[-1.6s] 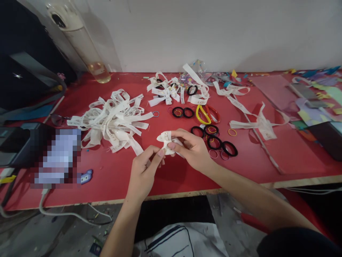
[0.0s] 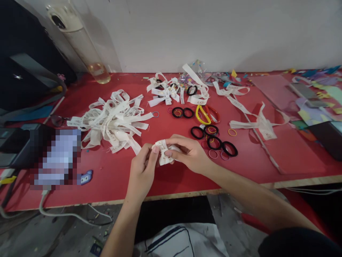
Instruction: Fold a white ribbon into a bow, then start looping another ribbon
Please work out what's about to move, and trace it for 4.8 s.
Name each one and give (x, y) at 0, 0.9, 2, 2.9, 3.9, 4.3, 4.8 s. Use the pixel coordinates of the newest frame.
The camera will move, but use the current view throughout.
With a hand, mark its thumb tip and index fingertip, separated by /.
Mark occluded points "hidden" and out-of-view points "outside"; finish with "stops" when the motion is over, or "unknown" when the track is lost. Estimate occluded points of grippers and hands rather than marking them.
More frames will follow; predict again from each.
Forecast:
left hand: (156, 147)/(158, 158) (166, 152)/(161, 160) (167, 154)/(163, 159) (167, 154)/(161, 161) (167, 154)/(162, 160) (167, 154)/(162, 160) (166, 154)/(165, 157)

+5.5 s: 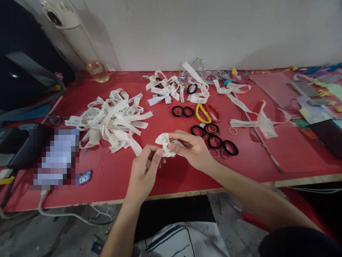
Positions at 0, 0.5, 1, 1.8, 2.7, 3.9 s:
white ribbon bow: (165, 144) (163, 151) (164, 148) (163, 151) (160, 146) (160, 150)
left hand: (161, 150)/(162, 157) (156, 147)/(154, 162) (161, 150)/(160, 160) (159, 149)/(159, 160) (154, 147)/(154, 158) (153, 147)/(156, 158)
right hand: (169, 147)/(163, 136) (167, 152)/(160, 144) (168, 151)/(161, 142) (167, 152)/(159, 146) (166, 151)/(163, 142) (170, 143)/(166, 143)

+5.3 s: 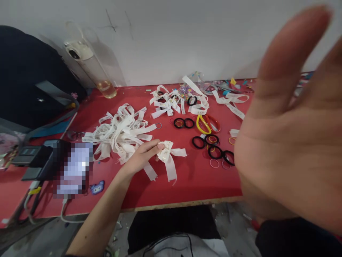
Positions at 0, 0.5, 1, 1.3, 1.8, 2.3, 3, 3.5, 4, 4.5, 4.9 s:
white ribbon bow: (166, 151) (167, 151) (168, 156) (165, 152) (166, 149) (171, 155) (177, 106) stops
white printed ribbon: (149, 170) (149, 170) (149, 170) (149, 170) (149, 170) (149, 170) (150, 170) (174, 141) (166, 157) (163, 160) (155, 166)
left hand: (164, 146)/(160, 155) (164, 147)/(158, 155) (167, 151)/(163, 155) (167, 146)/(157, 154) (164, 144)/(161, 152) (169, 147)/(165, 157) (162, 137)/(155, 150) (171, 154)/(172, 162) (169, 163)/(172, 169) (155, 189)/(157, 196) (161, 190)/(169, 193)

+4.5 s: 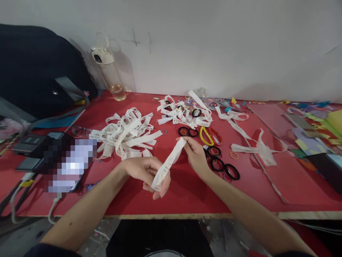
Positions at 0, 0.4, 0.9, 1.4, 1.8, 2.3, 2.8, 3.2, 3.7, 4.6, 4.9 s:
white printed ribbon: (168, 164) (158, 170) (163, 165) (162, 167) (158, 161) (175, 160) (162, 162) (176, 159) (184, 162) (166, 166) (173, 168)
left hand: (161, 191)/(161, 200) (167, 193)/(173, 198) (171, 187)/(178, 191) (175, 189)/(181, 194) (175, 178)/(180, 186) (177, 190)/(178, 206) (173, 171)/(175, 177) (178, 180)/(183, 188) (169, 186)/(182, 193) (174, 181)/(169, 188) (180, 174)/(181, 189)
right hand: (182, 141)/(177, 140) (165, 149)/(162, 150) (168, 144)/(167, 145) (166, 145)/(165, 146) (170, 143)/(172, 146) (188, 134)/(183, 130) (171, 165)/(162, 156) (180, 149)/(174, 149) (201, 134)/(199, 134) (169, 156)/(163, 155) (176, 159)/(170, 157)

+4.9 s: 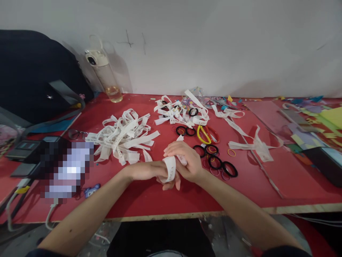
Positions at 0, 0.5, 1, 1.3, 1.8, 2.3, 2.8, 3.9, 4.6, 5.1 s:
white printed ribbon: (170, 168) (168, 167) (162, 167) (161, 167) (160, 166) (161, 168) stops
left hand: (177, 174)/(179, 189) (179, 172)/(178, 189) (175, 181)/(175, 188) (174, 181)/(174, 187) (173, 178)/(172, 184) (175, 179)/(175, 186) (175, 179)/(176, 185) (177, 181)/(180, 186) (177, 180)/(179, 185) (176, 180)/(177, 186)
right hand: (173, 159)/(167, 158) (173, 159)/(168, 159) (170, 155)/(166, 154) (169, 156)/(164, 154) (168, 157)/(163, 154) (167, 157)/(163, 156) (167, 158)/(162, 156) (165, 162)/(161, 158) (165, 162)/(161, 158) (167, 158)/(162, 156)

